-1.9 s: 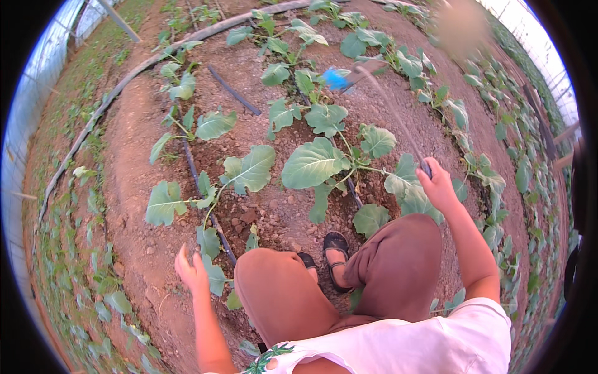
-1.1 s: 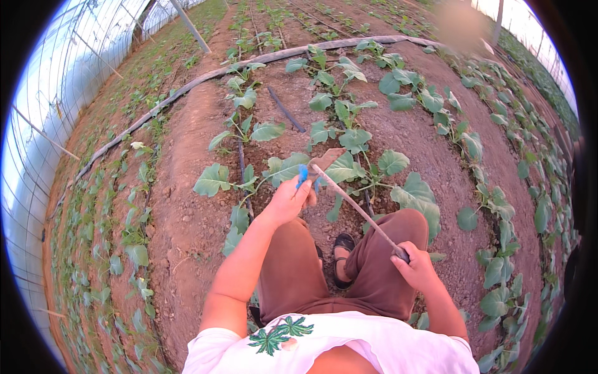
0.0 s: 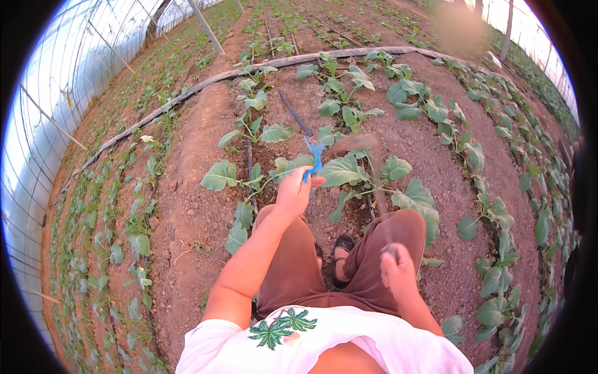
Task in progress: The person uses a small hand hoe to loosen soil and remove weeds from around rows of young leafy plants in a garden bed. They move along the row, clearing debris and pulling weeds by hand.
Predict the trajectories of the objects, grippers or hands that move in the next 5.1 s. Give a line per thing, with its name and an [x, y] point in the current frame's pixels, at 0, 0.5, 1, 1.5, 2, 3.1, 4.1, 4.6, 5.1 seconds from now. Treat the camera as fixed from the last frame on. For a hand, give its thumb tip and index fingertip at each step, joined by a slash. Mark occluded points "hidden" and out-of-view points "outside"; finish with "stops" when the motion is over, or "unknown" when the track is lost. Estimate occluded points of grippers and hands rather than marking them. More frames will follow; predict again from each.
small metal hand hoe: [377, 185] [412, 163] [456, 144] [388, 131] [368, 112] [374, 115] [375, 131] [373, 136] [405, 113]
blue plastic scrap: [314, 160] [313, 188] [329, 234] stops
left hand: [309, 175]/[313, 169] [306, 200]/[295, 179] [289, 179]/[282, 163] [304, 203]/[304, 200] [292, 225]/[292, 225] [289, 223]/[289, 224] [291, 223]/[292, 224] [296, 223]/[297, 223] [297, 221]/[297, 221]
right hand: [391, 251]/[392, 247] [407, 234]/[407, 233] [441, 193]/[442, 185] [392, 153]/[395, 157] [369, 133]/[372, 132] [377, 132]/[383, 138] [378, 139]/[384, 141] [382, 149]/[388, 151] [409, 138]/[414, 139]

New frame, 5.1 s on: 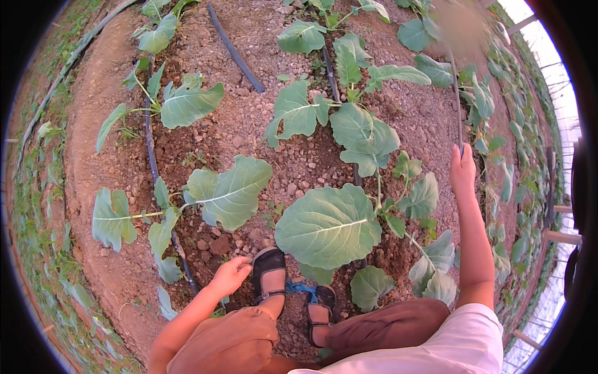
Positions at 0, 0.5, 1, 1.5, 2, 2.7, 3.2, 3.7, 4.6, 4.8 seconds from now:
small metal hand hoe: [457, 98] [290, 84] [320, 92] [337, 98] [356, 102] [317, 93] [308, 97] [311, 65] [325, 76] [337, 80]
left hand: [249, 267]/[249, 260] [251, 269]/[251, 262] [248, 268]/[248, 261] [253, 260]/[242, 238] [259, 257]/[245, 232] unknown
right hand: [453, 147]/[456, 146] [315, 104]/[326, 116] [346, 116]/[356, 129] [364, 121]/[367, 127] [385, 126]/[388, 134] [359, 128]/[367, 132] [340, 124]/[350, 128] [327, 87]/[336, 97] [354, 111]/[363, 123] [375, 121]/[385, 120]

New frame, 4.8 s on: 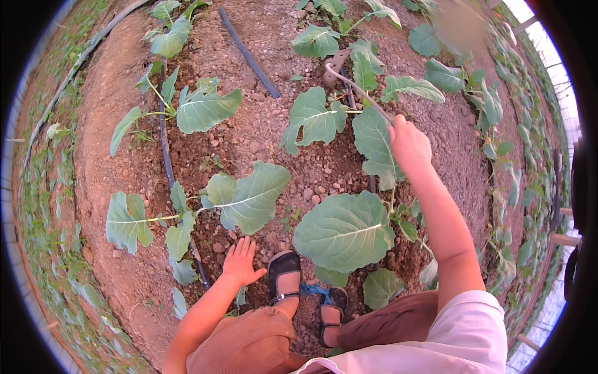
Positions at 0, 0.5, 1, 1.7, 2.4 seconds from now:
small metal hand hoe: [354, 87] [352, 81] [341, 92] [315, 111] [303, 108]
right hand: [390, 128]/[400, 127] [386, 129]/[394, 125] [374, 139]/[381, 137] [351, 165]/[352, 162] [347, 168]/[348, 167]

